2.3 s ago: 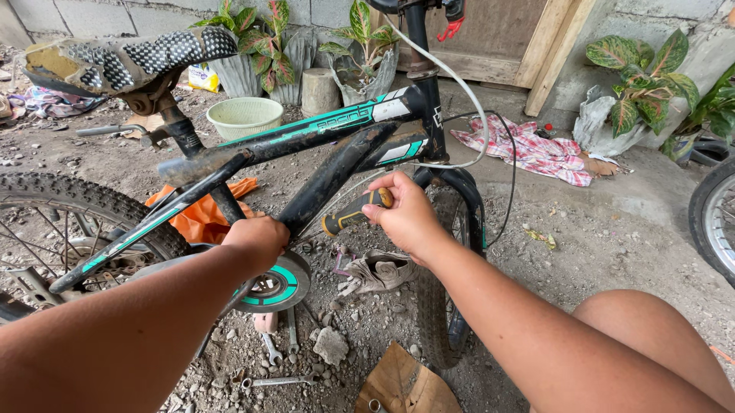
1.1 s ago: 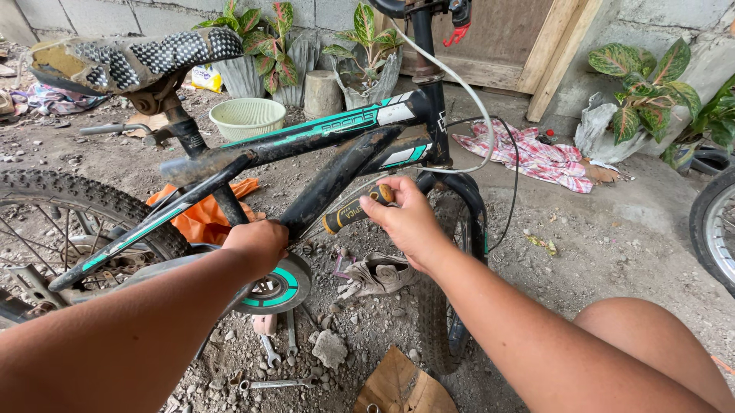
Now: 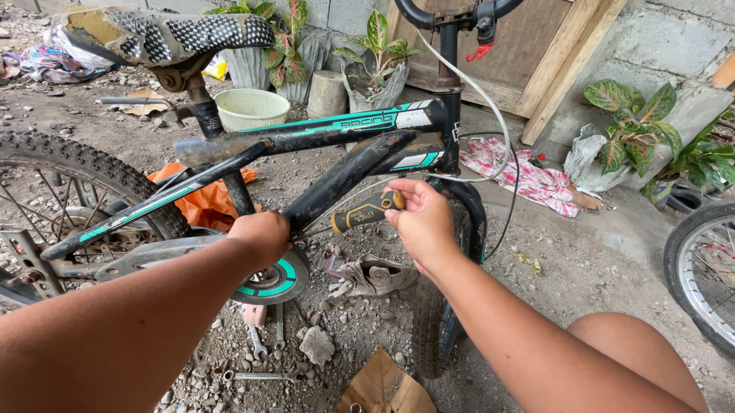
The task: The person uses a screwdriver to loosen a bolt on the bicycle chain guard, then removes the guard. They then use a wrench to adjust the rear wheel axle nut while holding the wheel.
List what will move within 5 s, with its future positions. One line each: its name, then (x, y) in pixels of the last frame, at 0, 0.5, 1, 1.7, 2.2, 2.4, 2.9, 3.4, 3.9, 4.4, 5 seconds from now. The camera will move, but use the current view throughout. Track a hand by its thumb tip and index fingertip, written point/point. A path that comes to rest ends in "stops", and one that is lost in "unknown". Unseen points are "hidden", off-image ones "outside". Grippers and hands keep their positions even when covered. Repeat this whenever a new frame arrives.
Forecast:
black and yellow screwdriver: (356, 215) (360, 232) (369, 227) (372, 226) (367, 217) (366, 213) (369, 219) (369, 218) (367, 213) (366, 213) (374, 231)
left hand: (288, 248)/(277, 238) (285, 245)/(288, 237) (290, 248)/(291, 240) (295, 247)/(292, 240) (299, 249)/(285, 239) (299, 247)/(288, 239) (295, 246)/(287, 230) (288, 245)/(289, 239) (292, 248)/(292, 238) (298, 247)/(290, 236) (299, 250)/(286, 232)
right hand: (387, 213)/(389, 184) (384, 204)/(392, 211) (386, 241)/(386, 220) (381, 218)/(394, 206) (383, 226)/(384, 207) (385, 212)/(397, 189) (387, 226)/(390, 196) (384, 205)/(397, 194) (393, 218)/(389, 190) (388, 210)/(388, 180) (386, 215)/(397, 210)

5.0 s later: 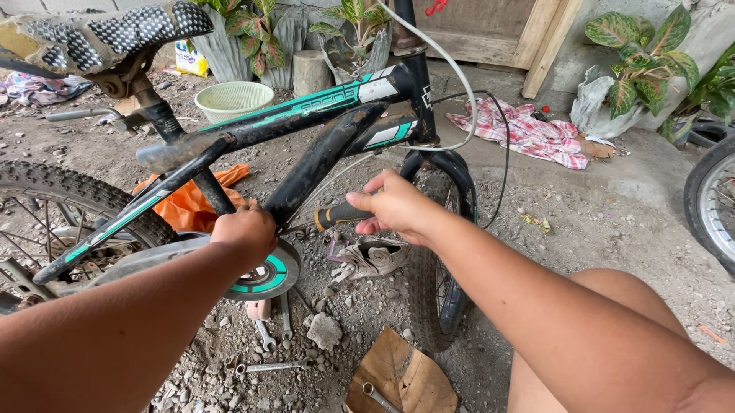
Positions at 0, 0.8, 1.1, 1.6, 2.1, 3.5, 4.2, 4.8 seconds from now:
black and yellow screwdriver: (340, 213) (336, 200) (337, 198) (340, 205) (341, 209) (334, 208) (359, 195) (379, 225)
black and teal chain guard: (258, 273) (261, 273) (261, 273) (261, 273) (263, 274) (263, 273) (255, 275) (244, 282)
left hand: (274, 242)/(259, 225) (270, 235)/(273, 233) (272, 238)/(275, 231) (273, 239)/(276, 232) (275, 237)/(278, 235) (271, 236)/(275, 235) (275, 237)/(283, 227) (262, 315)/(258, 313)
right hand: (349, 195)/(364, 188) (354, 186)/(357, 174) (363, 198)/(359, 162) (375, 202)/(359, 165) (353, 192)/(366, 186) (351, 218)/(346, 203) (372, 180)/(380, 169) (385, 203)/(392, 190)

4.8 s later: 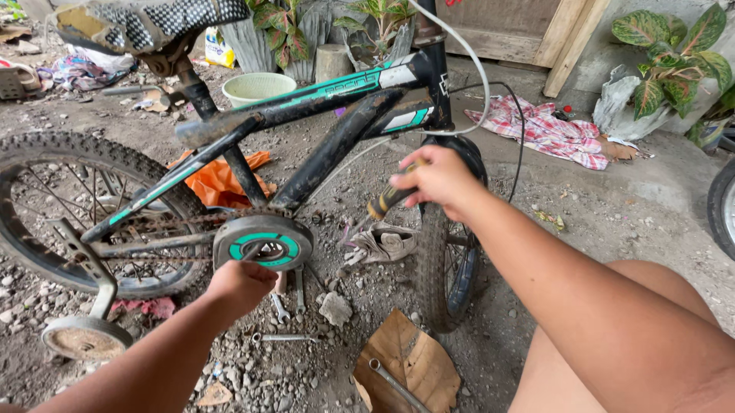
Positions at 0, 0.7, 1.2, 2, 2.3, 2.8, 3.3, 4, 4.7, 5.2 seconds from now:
black and yellow screwdriver: (388, 200) (417, 252) (421, 254) (412, 248) (404, 253) (405, 245) (400, 244) (359, 252) (363, 281) hidden
black and teal chain guard: (260, 248) (260, 248) (278, 255) (247, 249) (253, 249) (242, 242) (247, 244) (256, 248) (253, 245) (245, 249)
left hand: (276, 282)/(272, 280) (381, 340)/(378, 335) (293, 233)/(287, 206) (222, 238)/(237, 223) (259, 250)/(268, 218) (239, 229)/(260, 209) (226, 251)/(217, 228) (218, 233)/(243, 222) (223, 253)/(207, 231) (217, 246)/(208, 225)
right hand: (395, 178)/(402, 168) (403, 233)/(413, 213) (404, 236)/(414, 216) (399, 234)/(409, 213) (391, 239)/(401, 220) (395, 237)/(405, 218) (391, 236)/(400, 218) (363, 235)/(378, 228) (358, 265)/(376, 251) (285, 245)/(295, 242)

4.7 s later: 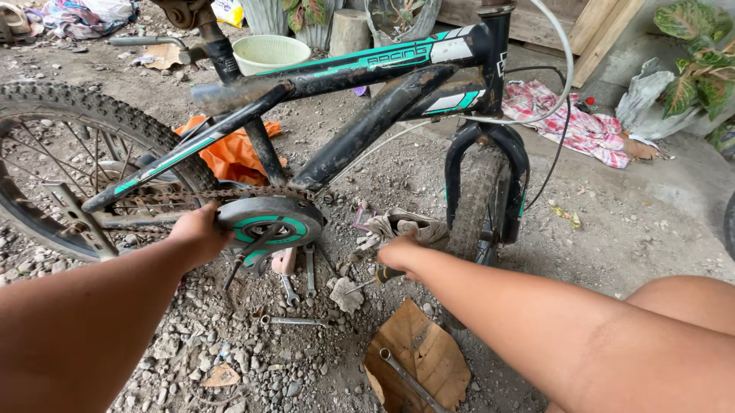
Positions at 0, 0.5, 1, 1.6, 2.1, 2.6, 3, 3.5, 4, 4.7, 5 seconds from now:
black and yellow screwdriver: (385, 274) hidden hidden hidden hidden hidden hidden hidden (420, 288) stops
black and teal chain guard: (265, 226) (258, 230) (257, 232) (253, 227) (249, 231) (250, 238) (255, 241) (260, 244) (260, 243) (237, 302) (257, 327)
left hand: (235, 234)/(219, 209) (229, 226)/(220, 203) (212, 241)/(206, 223) (211, 229)/(206, 211) (196, 235)/(201, 217) (196, 251)/(196, 236) (213, 254)/(212, 237) (219, 259)/(212, 226) (205, 249)/(214, 231) (183, 280)/(209, 273) (206, 309)/(230, 298)
right hand: (379, 255)/(397, 241) (305, 231)/(315, 227) (297, 239)/(303, 227) (292, 230)/(303, 224) (298, 245)/(305, 230) (290, 262)/(300, 230) (300, 256)/(308, 236) (308, 261)/(313, 243) (221, 281)/(221, 286) (267, 331)/(277, 343) (314, 366)/(309, 338)

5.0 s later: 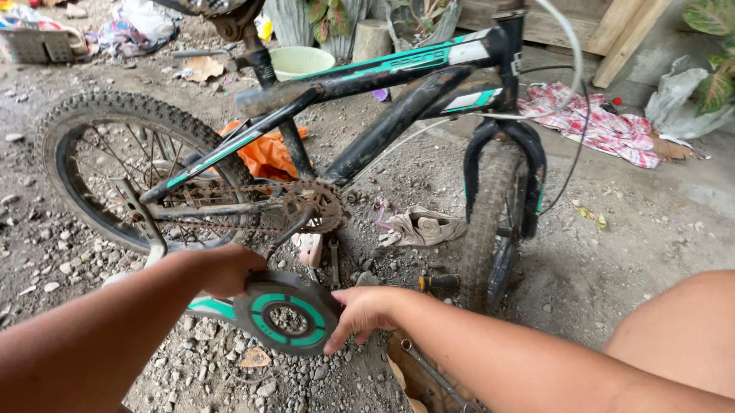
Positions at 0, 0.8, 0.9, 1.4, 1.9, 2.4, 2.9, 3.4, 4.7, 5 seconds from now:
black and teal chain guard: (281, 314) (392, 317) (404, 303) (417, 198) (393, 187) stops
black and teal child's bicycle: (361, 150) (361, 150) (361, 150) (361, 150) (361, 150) (361, 150) (361, 150) (357, 153) (392, 151) (400, 145)
left hand: (237, 291)/(258, 282) (325, 317)/(325, 297) (327, 325)/(325, 306) (306, 324)/(301, 314) (301, 332)/(298, 322) (325, 279)/(321, 270) (296, 210)/(269, 192) (244, 155)/(218, 125) (282, 170)/(273, 178) (298, 166)/(288, 177)
right hand: (332, 343)/(328, 320) (419, 294)/(424, 302) (431, 272)/(434, 285) (425, 209)/(430, 212) (404, 269)/(400, 272) (386, 264)/(386, 267) (373, 208)/(374, 213) (385, 108)/(387, 117) (469, 18)/(473, 49) (470, 64)/(471, 77)

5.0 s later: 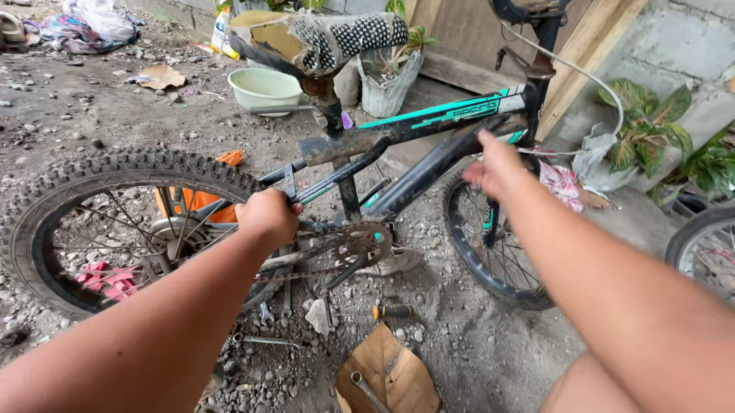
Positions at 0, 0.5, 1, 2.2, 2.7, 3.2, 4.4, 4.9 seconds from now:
black and teal child's bicycle: (402, 193) (351, 185) (325, 182) (364, 177) (347, 166) (340, 171) (349, 167) (382, 172)
long silver wrench: (376, 400) (376, 400) (376, 400) (343, 351) (324, 314) (300, 267) (275, 164) (310, 170)
left hand: (300, 206)/(287, 217) (240, 211)/(240, 186) (190, 248)/(190, 244) (218, 275)/(218, 262) (140, 193)/(135, 186) (163, 230)/(146, 204) (133, 226)/(127, 228) (181, 226)/(178, 225)
right hand: (479, 126)/(474, 136) (359, 294)/(359, 301) (351, 361)/(356, 368) (347, 357)/(347, 349) unknown

